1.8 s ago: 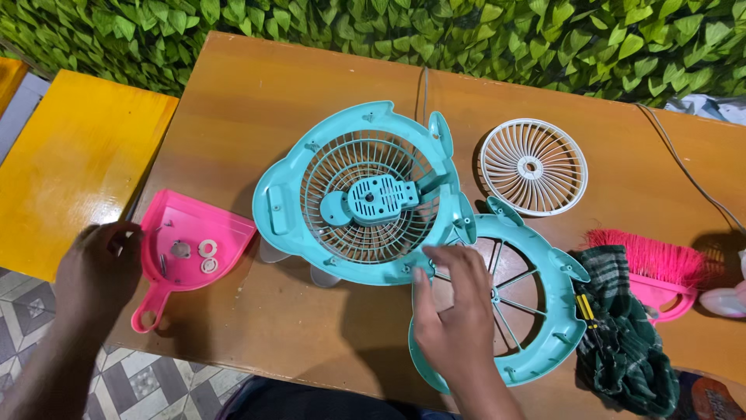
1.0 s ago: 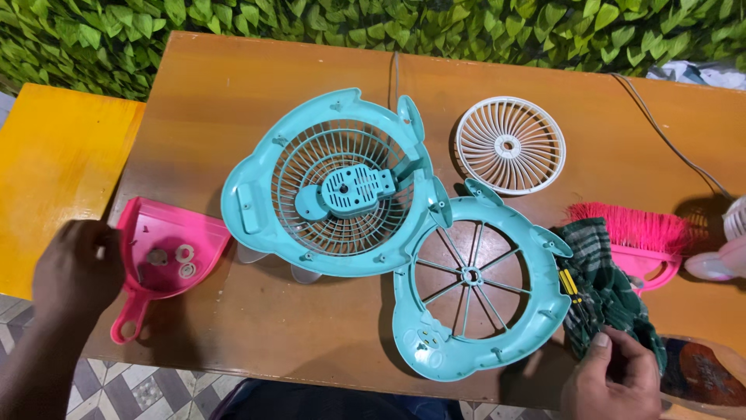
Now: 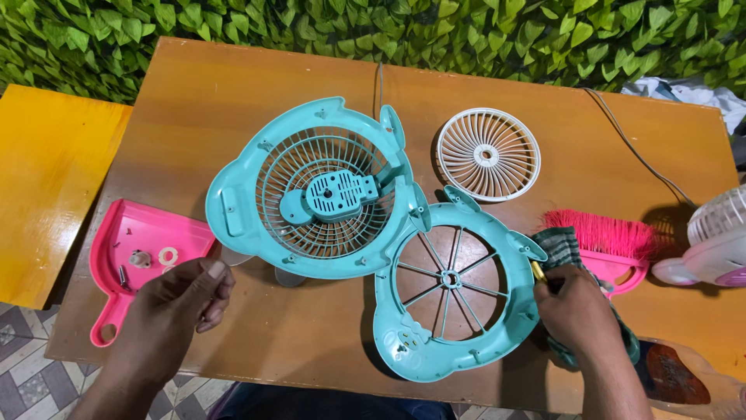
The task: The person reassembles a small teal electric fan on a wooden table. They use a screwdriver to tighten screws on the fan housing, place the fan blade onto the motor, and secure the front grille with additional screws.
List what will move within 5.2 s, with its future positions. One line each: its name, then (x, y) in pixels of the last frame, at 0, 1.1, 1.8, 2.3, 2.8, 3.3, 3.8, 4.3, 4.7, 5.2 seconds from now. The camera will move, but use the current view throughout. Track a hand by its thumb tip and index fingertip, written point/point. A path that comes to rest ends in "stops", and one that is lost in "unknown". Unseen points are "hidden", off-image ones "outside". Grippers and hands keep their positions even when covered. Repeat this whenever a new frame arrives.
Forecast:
yellow and black screwdriver: (540, 274) (308, 270) (274, 218) (279, 224) (281, 220) (290, 204) (302, 184) (318, 159) (298, 192) (293, 192)
left hand: (217, 266)/(230, 286) (277, 271)/(291, 293) (198, 209)/(170, 199) (218, 230)/(227, 244) (216, 230)/(228, 251) (217, 229)/(229, 252) (221, 231)/(230, 252) (232, 232)/(239, 246) (242, 236)/(246, 255) (243, 235)/(248, 255)
right hand: (539, 284)/(553, 275) (287, 280)/(299, 276) (295, 221)/(283, 211) (300, 225)/(289, 212) (305, 223)/(293, 212) (295, 223)/(286, 208) (295, 221)/(293, 217) (291, 162)/(305, 163) (278, 193)/(295, 192) (275, 196)/(291, 193)

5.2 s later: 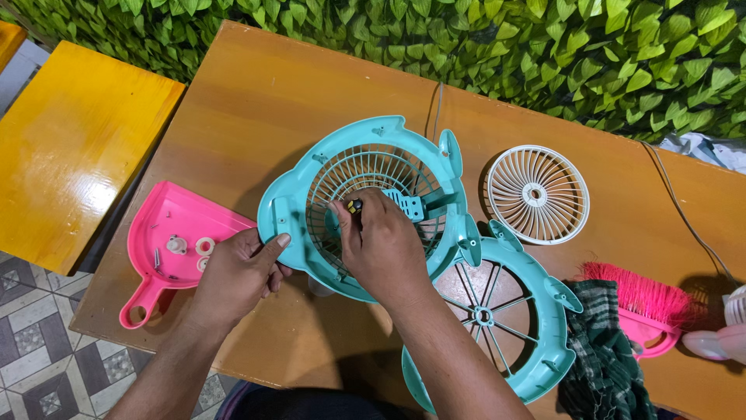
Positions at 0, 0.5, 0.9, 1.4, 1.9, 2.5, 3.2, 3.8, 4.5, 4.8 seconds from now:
right hand: (334, 209)/(349, 207) (331, 210)/(349, 207) (331, 219)/(346, 208) (332, 232)/(335, 195) (309, 244)/(331, 208) (308, 249)/(327, 220) (315, 245)/(332, 218) (317, 246)/(330, 219) (313, 250)/(326, 227) (316, 246)/(328, 221)

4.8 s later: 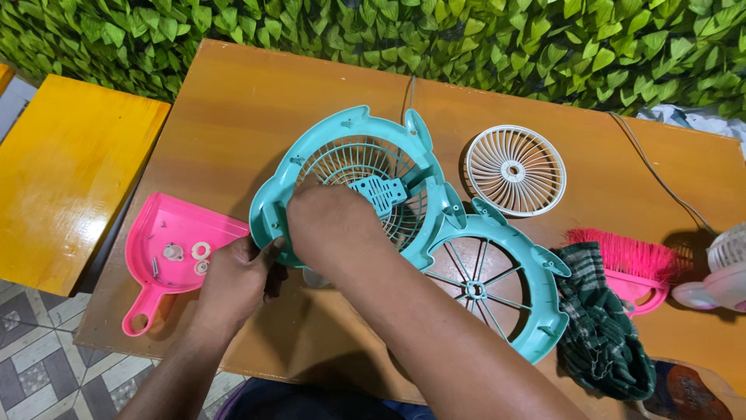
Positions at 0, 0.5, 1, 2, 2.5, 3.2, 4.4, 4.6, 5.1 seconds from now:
yellow and black screwdriver: hidden hidden hidden (451, 236) (476, 232) (368, 264) (388, 190) (363, 177) (332, 177)
left hand: (282, 238)/(282, 261) (284, 239)/(285, 263) (287, 239)/(286, 264) (162, 224)/(148, 230) (149, 208)/(160, 213) (336, 259)/(353, 264) (280, 245)/(255, 239) (288, 255)/(291, 258) (290, 258)/(293, 272)
right hand: (309, 236)/(319, 212) (305, 241)/(326, 219) (309, 240)/(321, 226) (441, 227)/(433, 224) (465, 221)/(465, 214) (353, 273)/(363, 254) (377, 195)/(385, 186) (356, 189)/(367, 183) (343, 192)/(338, 181)

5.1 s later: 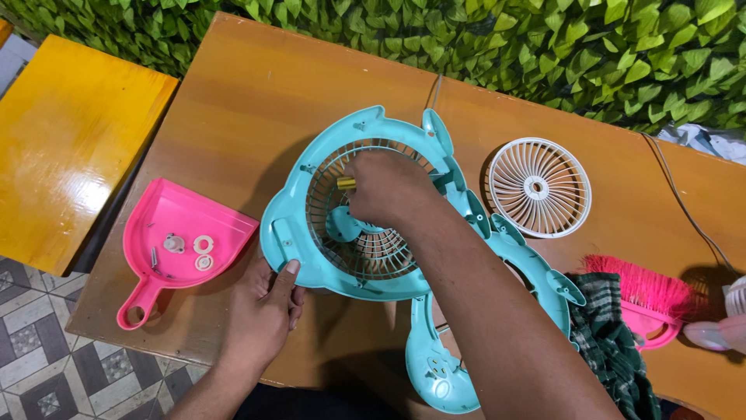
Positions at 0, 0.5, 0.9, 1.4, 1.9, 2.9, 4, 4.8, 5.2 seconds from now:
yellow and black screwdriver: (346, 183) (328, 202) hidden hidden hidden (372, 178) hidden hidden hidden
right hand: (357, 200)/(352, 187) (348, 210)/(348, 194) (341, 209)/(345, 195) (338, 210)/(344, 190) (340, 213)/(348, 205) (355, 186)/(372, 180) (318, 209)/(322, 201) (338, 209)/(340, 205) (352, 220)/(355, 218)

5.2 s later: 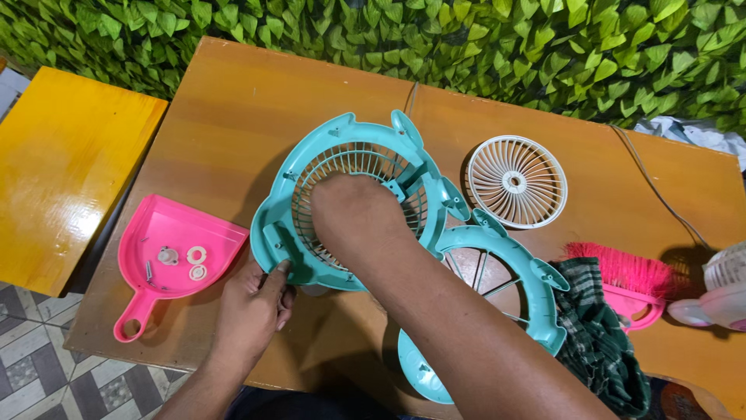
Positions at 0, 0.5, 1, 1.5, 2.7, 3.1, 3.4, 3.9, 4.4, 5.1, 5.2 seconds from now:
right hand: (336, 219)/(339, 217) (337, 217)/(343, 212) (340, 217)/(336, 206) (335, 211)/(338, 207) (336, 219)/(344, 214) (329, 220)/(331, 215) (325, 220)/(330, 211) (344, 207)/(347, 204) (325, 210)/(336, 202) (324, 199)/(330, 196) (330, 203)/(335, 197)

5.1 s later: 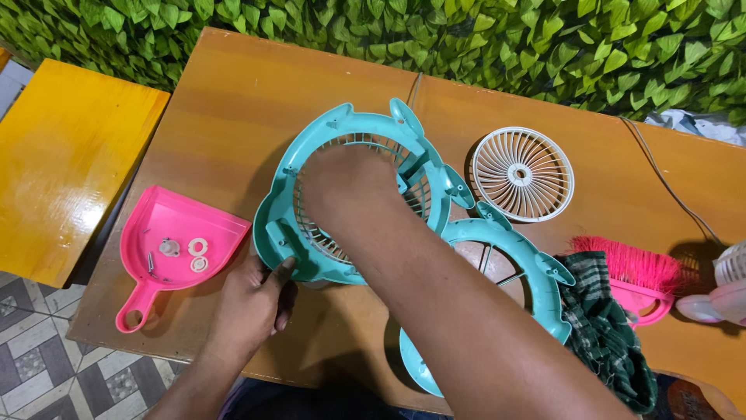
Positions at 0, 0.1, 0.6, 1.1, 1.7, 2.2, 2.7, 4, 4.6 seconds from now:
yellow and black screwdriver: hidden hidden hidden hidden hidden hidden hidden (550, 334) (484, 318)
left hand: (291, 260)/(288, 281) (291, 261)/(291, 278) (282, 244)/(283, 260) (283, 244)/(285, 262) (289, 253)/(291, 265) (290, 255)/(287, 269) (284, 247)/(287, 256) (144, 239)/(139, 234) (124, 264)/(111, 270)
right hand: (325, 193)/(331, 190) (330, 197)/(336, 192) (335, 207)/(338, 201) (323, 202)/(327, 193) (334, 192)/(336, 187) (319, 199)/(321, 188) (350, 178)/(355, 169) (542, 323)/(547, 316) (467, 318)/(480, 292)

